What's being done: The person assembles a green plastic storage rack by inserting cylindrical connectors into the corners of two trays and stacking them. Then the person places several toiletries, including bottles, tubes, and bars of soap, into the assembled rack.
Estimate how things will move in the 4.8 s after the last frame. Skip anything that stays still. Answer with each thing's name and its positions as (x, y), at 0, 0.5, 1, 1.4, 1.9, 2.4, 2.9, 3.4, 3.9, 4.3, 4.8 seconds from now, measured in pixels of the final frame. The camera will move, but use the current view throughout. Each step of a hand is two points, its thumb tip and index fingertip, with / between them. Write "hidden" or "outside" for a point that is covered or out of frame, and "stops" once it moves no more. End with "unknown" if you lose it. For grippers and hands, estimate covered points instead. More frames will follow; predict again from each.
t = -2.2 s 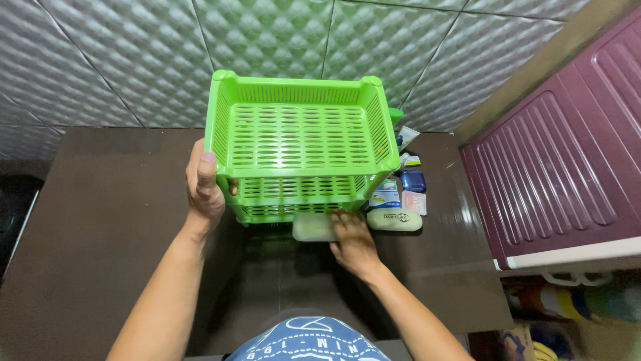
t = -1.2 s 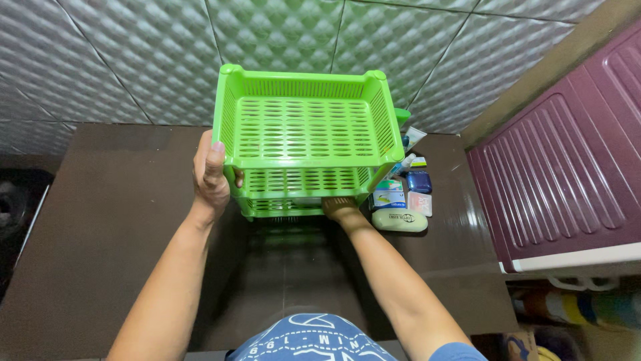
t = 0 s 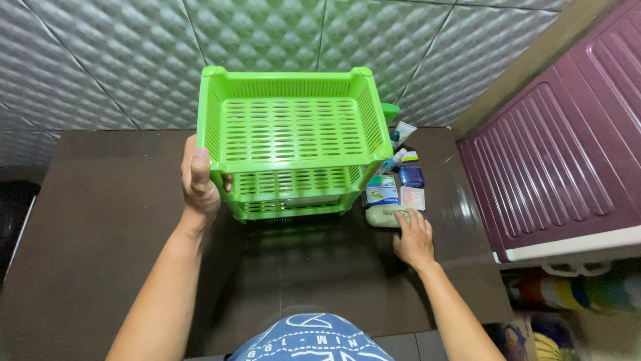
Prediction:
pale green oval case with logo: (392, 216) (384, 233) (281, 214) hidden hidden hidden (258, 204) stops
blue and white soap box: (382, 195) (382, 195) (382, 195) (382, 195) (382, 195) (382, 195) (382, 195) (382, 196) (385, 211) (309, 183) (316, 149)
right hand: (395, 238)/(397, 211) (385, 249)/(399, 226) (282, 227)/(293, 201) (249, 182)/(262, 167) (226, 180)/(228, 176) (224, 180)/(223, 177) (315, 254)/(313, 247) (364, 207)/(392, 186) (368, 223)/(398, 201) (294, 202)/(313, 168) (328, 149)/(329, 132)

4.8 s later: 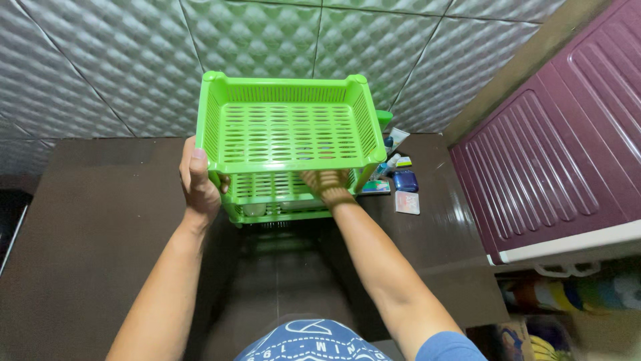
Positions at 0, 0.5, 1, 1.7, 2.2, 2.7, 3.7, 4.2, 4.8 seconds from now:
green and teal soap box: (376, 187) (376, 187) (376, 187) (376, 192) (388, 191) (385, 191) (311, 171) hidden hidden
right hand: (324, 154)/(324, 137) (322, 154)/(332, 148) (358, 216)/(362, 209) (354, 195)/(378, 181) (391, 189)/(405, 177) (398, 193)/(402, 192) (332, 167)/(349, 164) (320, 168)/(293, 156) (332, 147)/(328, 152)

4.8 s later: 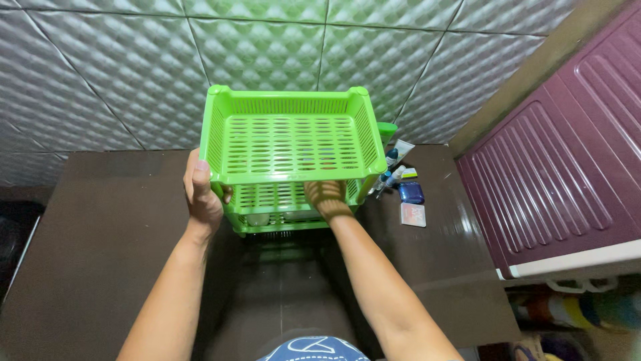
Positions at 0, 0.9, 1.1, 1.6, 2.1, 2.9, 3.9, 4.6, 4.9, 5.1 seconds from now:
small yellow and white box: (409, 172) hidden hidden (426, 161) (317, 198) hidden (333, 188) stops
flat clear case with pink contents: (413, 215) (413, 215) (413, 215) (413, 215) (413, 215) (413, 215) (413, 215) (407, 215) (383, 227) (323, 237)
right hand: (332, 159)/(327, 164) (404, 170)/(415, 155) (401, 173)/(405, 160) (418, 160)/(426, 156) (304, 209)/(313, 190) (317, 182)/(324, 183) (393, 225)/(401, 213) (397, 221)/(417, 207) (375, 242)/(393, 219) (321, 259)/(327, 233)

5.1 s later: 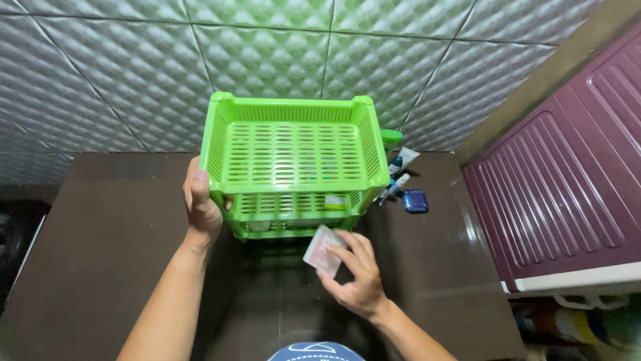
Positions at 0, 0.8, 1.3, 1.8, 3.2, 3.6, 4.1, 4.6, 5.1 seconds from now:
dark blue plastic case: (415, 202) (415, 202) (415, 202) (419, 195) (300, 218) (272, 192) (258, 198) stops
left hand: (198, 171)/(226, 159) (209, 167)/(231, 154) (206, 169)/(226, 151) (200, 167)/(224, 154) (204, 162)/(228, 152) (203, 160)/(228, 148) stops
right hand: (322, 272)/(329, 246) (271, 174)/(263, 159) (274, 186)/(267, 177) (413, 194)/(430, 184) (304, 221)/(310, 194) (291, 187)/(283, 181) (276, 179)/(283, 166) (274, 183)/(283, 170) (360, 234)/(356, 225)

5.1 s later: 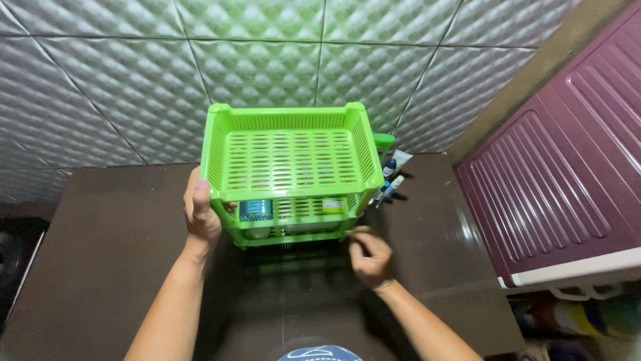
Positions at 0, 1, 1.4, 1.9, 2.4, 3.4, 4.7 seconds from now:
green Vaseline lotion bottle: (383, 145) (377, 139) (399, 95) (353, 73) (335, 99) (327, 111) (327, 111)
white cream tube: (400, 159) (400, 159) (400, 159) (400, 159) (400, 159) (400, 159) (294, 93)
right hand: (356, 241)/(352, 233) (374, 148)/(375, 130) (409, 92)/(427, 65) (369, 69)/(371, 33) (343, 93)/(344, 62) (410, 145)/(411, 129) (307, 87)/(301, 71)

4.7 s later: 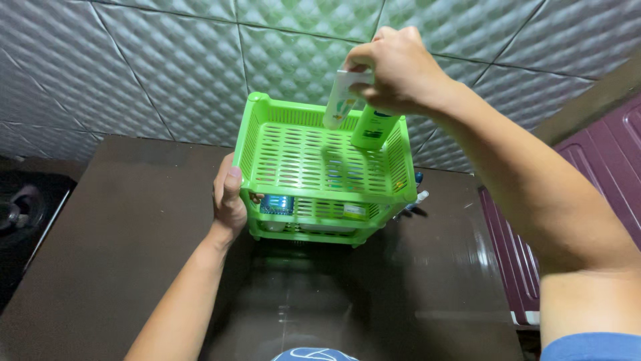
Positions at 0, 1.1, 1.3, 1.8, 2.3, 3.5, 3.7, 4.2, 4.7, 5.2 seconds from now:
white cream tube: (344, 97) (338, 118) stops
dark teal roll-on deodorant: (418, 179) (418, 179) (418, 179) (418, 179) (418, 179) (469, 113) (539, 2) (292, 106) (295, 115) (296, 112)
right hand: (355, 92)/(351, 76) (353, 105)/(350, 99) (351, 106)/(347, 98) (349, 108)/(347, 96) (335, 98)/(349, 64) (473, 113)/(485, 103) (568, 24)/(578, 7) (301, 108)/(299, 93) (305, 116)/(304, 100) (539, 46)/(553, 33)

